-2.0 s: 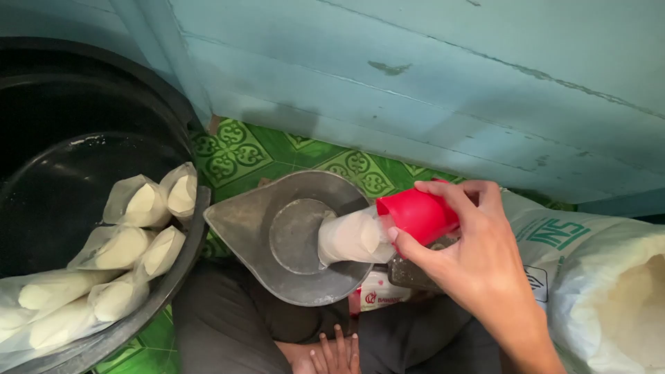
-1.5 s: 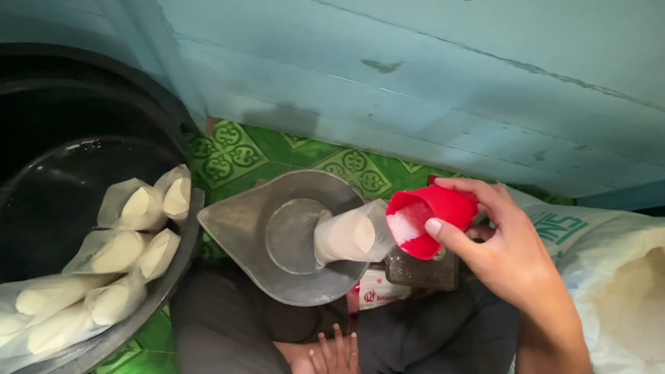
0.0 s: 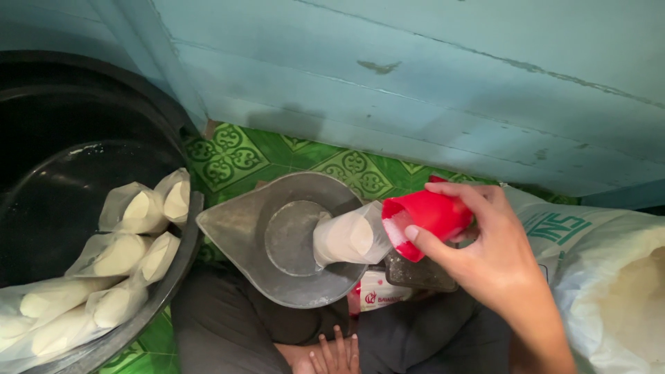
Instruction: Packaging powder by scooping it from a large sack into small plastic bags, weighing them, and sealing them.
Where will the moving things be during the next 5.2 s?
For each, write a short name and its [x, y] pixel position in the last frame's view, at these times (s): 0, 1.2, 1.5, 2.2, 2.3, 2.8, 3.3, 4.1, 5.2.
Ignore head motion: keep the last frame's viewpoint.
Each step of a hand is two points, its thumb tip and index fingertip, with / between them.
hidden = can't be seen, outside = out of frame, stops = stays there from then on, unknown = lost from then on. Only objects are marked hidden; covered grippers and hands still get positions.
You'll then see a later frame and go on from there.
red plastic scoop cup: [424, 220] [407, 218] [411, 218] [437, 221] [437, 221] [416, 216] [411, 214] [407, 217] [434, 225]
right hand: [415, 237]/[435, 190] [382, 243]/[410, 193] [398, 237]/[418, 190] [437, 237]/[449, 188] [436, 237]/[448, 187] [396, 237]/[422, 191] [386, 237]/[417, 189] [384, 235]/[412, 190] [430, 239]/[442, 191]

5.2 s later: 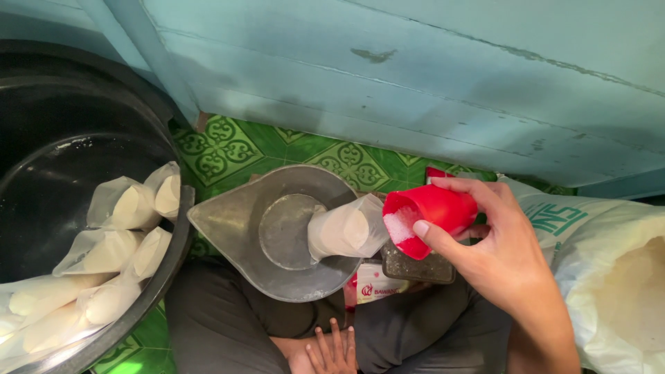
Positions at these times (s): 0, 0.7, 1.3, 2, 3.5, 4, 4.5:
red plastic scoop cup: [427, 217] [427, 218] [417, 213] [399, 208] [415, 215] [403, 212] [399, 209]
right hand: [424, 232]/[436, 183] [423, 233]/[434, 185] [400, 232]/[424, 184] [375, 232]/[403, 182] [406, 232]/[424, 185] [381, 237]/[407, 185] [374, 231]/[405, 181]

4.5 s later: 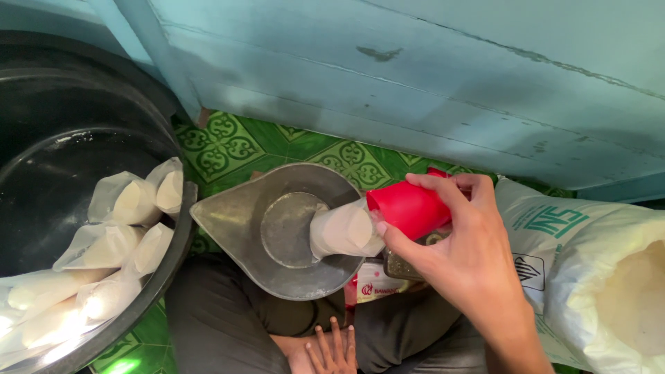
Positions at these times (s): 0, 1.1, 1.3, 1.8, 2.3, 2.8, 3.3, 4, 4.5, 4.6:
red plastic scoop cup: [408, 210] [425, 215] [422, 214] [413, 212] [419, 216] [420, 213] [416, 210] [423, 215] stops
right hand: [384, 232]/[415, 182] [415, 233]/[432, 186] [411, 231]/[429, 184] [397, 232]/[415, 184] [409, 234]/[424, 186] [405, 231]/[425, 185] [393, 234]/[420, 184] [422, 231]/[434, 182] stops

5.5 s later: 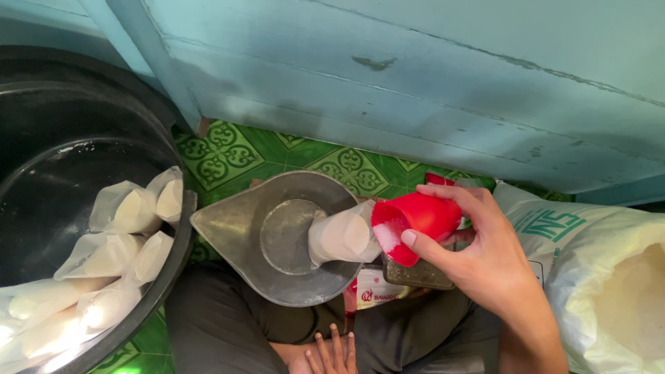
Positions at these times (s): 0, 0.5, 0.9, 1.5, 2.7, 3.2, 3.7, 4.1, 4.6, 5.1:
right hand: [411, 240]/[424, 192] [411, 241]/[423, 193] [411, 241]/[423, 193] [405, 239]/[421, 192] [387, 236]/[408, 187] [402, 237]/[414, 189] [404, 240]/[415, 193] stops

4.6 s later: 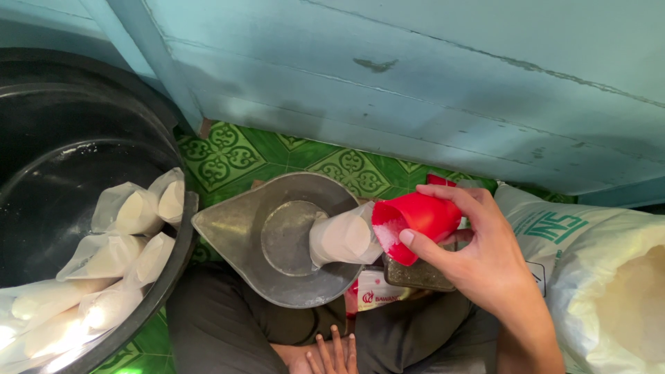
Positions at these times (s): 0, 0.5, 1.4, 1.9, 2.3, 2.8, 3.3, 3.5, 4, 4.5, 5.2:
red plastic scoop cup: [416, 222] [414, 222] [410, 220] [401, 221] [403, 219] [410, 220] [410, 221] [410, 221] [409, 220] [404, 221] [416, 225]
right hand: [410, 239]/[422, 193] [409, 240]/[421, 194] [399, 241]/[415, 193] [382, 245]/[405, 195] [381, 243]/[406, 192] [402, 239]/[416, 190] [402, 242]/[415, 192] [401, 242]/[414, 194] [394, 241]/[413, 194] [389, 242]/[407, 194] [411, 241]/[423, 195]

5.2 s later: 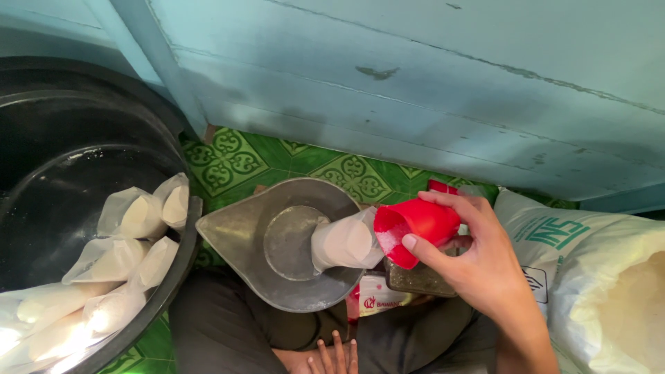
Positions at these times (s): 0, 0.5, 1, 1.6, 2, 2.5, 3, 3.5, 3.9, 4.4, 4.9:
red plastic scoop cup: [417, 229] [418, 230] [418, 229] [416, 229] [416, 229] [416, 229] [415, 228] [412, 223] [406, 218] [419, 221] [442, 229]
right hand: [412, 244]/[423, 198] [413, 246]/[425, 199] [413, 246]/[427, 200] [412, 246]/[424, 198] [412, 245]/[424, 198] [412, 245]/[423, 199] [410, 245]/[422, 198] [400, 242]/[416, 196] [384, 239]/[408, 192] [418, 235]/[429, 190] [446, 244]/[455, 197]

